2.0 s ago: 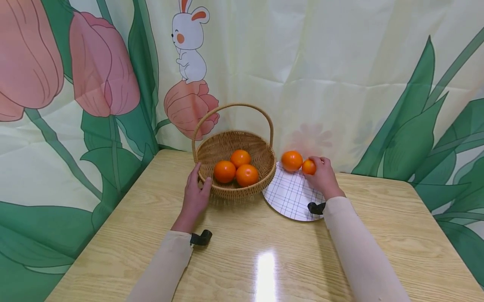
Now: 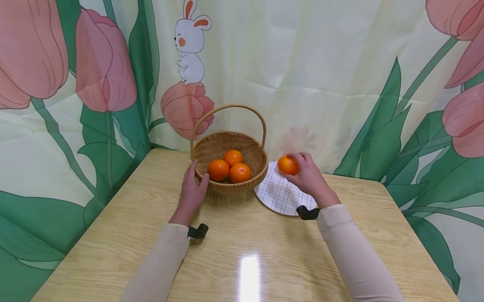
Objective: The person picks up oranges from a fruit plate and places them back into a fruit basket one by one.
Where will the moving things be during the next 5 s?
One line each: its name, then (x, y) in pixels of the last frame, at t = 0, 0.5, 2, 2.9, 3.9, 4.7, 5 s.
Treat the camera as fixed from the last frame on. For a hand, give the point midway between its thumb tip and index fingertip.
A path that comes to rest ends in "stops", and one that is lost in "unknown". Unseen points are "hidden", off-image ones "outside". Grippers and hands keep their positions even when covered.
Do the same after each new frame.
orange: (290, 166) (280, 160) (245, 164) (234, 172) (222, 178) stops
right hand: (289, 166) (280, 161) (244, 166) (234, 171) (233, 175) (244, 171) (249, 167)

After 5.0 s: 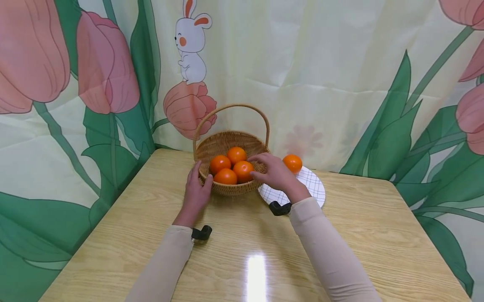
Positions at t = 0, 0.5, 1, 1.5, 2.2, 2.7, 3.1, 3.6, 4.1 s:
right hand: (252, 167) (265, 160) (275, 158) (283, 158) (289, 159) (290, 161) (288, 162) (289, 165) (290, 168)

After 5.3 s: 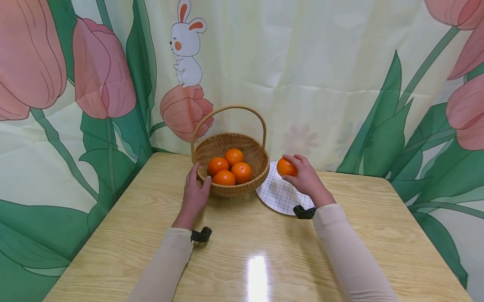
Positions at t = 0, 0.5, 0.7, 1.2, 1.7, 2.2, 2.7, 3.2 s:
orange: (287, 167) (284, 162) (282, 161) (272, 158) (260, 158) (248, 160) (245, 165) (244, 172)
right hand: (286, 166) (282, 163) (280, 162) (269, 161) (257, 160) (245, 162) (242, 165) (241, 170)

